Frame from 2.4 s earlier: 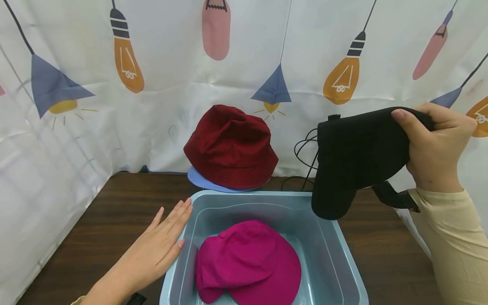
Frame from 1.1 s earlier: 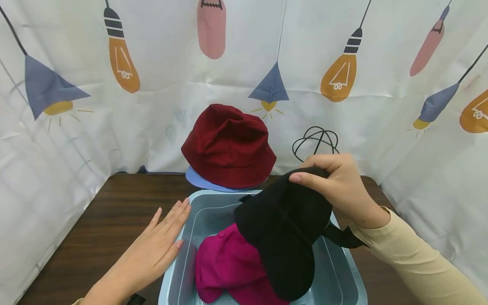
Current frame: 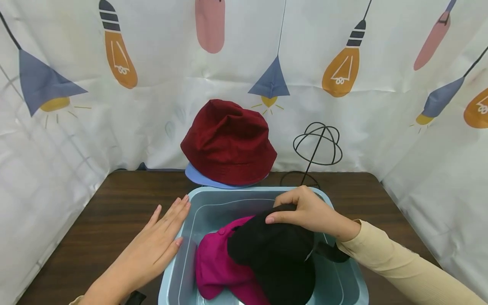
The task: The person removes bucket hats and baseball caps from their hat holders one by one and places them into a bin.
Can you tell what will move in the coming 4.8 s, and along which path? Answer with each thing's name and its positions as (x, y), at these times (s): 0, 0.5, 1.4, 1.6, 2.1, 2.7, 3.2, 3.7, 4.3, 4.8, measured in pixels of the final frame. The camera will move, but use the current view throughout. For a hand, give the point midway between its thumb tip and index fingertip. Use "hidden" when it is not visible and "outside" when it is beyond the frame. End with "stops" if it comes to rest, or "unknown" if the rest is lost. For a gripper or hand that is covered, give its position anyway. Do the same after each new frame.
black baseball cap with letter R: (274, 252) (270, 258) (266, 257) (265, 256) (265, 255) (265, 255) (265, 256) (266, 256) (265, 259) (263, 263)
right hand: (266, 224) (255, 234) (241, 233) (243, 230) (243, 229) (244, 228) (245, 228) (245, 227) (231, 236) (231, 255)

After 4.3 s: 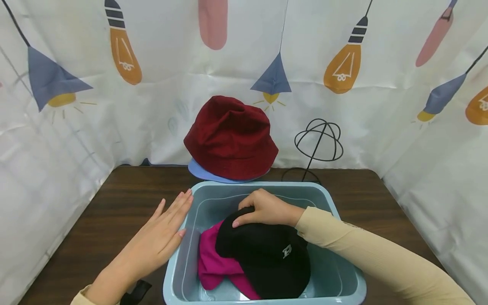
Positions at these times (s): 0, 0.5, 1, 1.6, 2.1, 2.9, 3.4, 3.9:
black baseball cap with letter R: (265, 251) (264, 254) (255, 257) stops
right hand: (233, 229) (233, 247) (217, 249) (202, 237) (229, 225) (226, 246) (225, 248) (224, 243)

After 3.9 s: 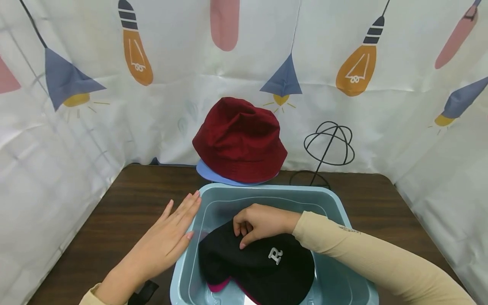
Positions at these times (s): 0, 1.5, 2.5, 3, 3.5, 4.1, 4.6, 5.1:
right hand: (231, 245) (230, 228) (236, 213) (242, 200) (250, 181) (256, 162) (259, 146) (262, 127)

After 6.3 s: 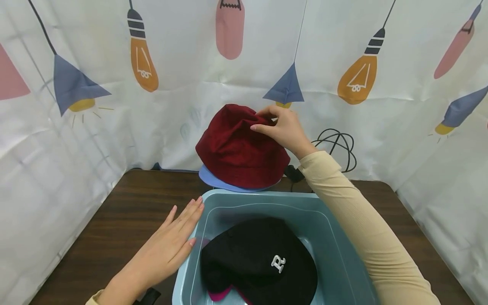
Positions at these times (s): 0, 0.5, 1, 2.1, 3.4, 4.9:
dark red bucket hat: (242, 147) (243, 148) (243, 148) (248, 145) (253, 150) (260, 144)
right hand: (246, 122) (247, 123) (246, 121) (259, 111) (266, 124) (275, 120)

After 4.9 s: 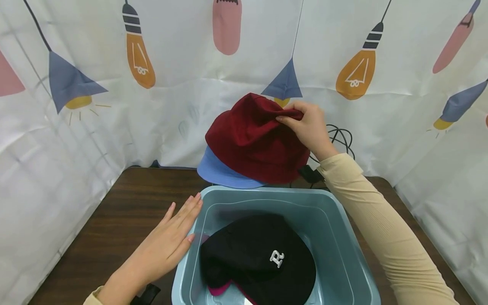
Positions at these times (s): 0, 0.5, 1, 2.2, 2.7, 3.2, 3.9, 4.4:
dark red bucket hat: (258, 141) (262, 143) (261, 147) (257, 164) (255, 175) (257, 184) (256, 204) (257, 212)
right hand: (273, 116) (277, 120) (280, 128) (277, 153) (275, 173) (271, 188) (268, 217) (268, 238)

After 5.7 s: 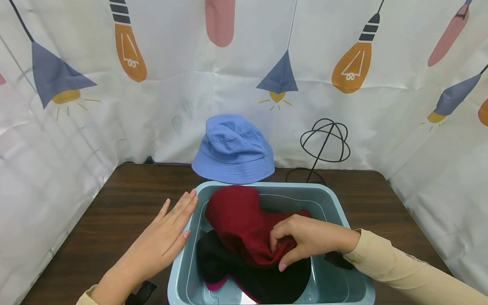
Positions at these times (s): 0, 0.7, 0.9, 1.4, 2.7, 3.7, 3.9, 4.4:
dark red bucket hat: (252, 226) (257, 230) (257, 230) (256, 239) (253, 255) (256, 252) stops
right hand: (271, 266) (266, 242) (256, 222) (233, 231) (218, 254) (222, 232) (224, 228) (236, 192)

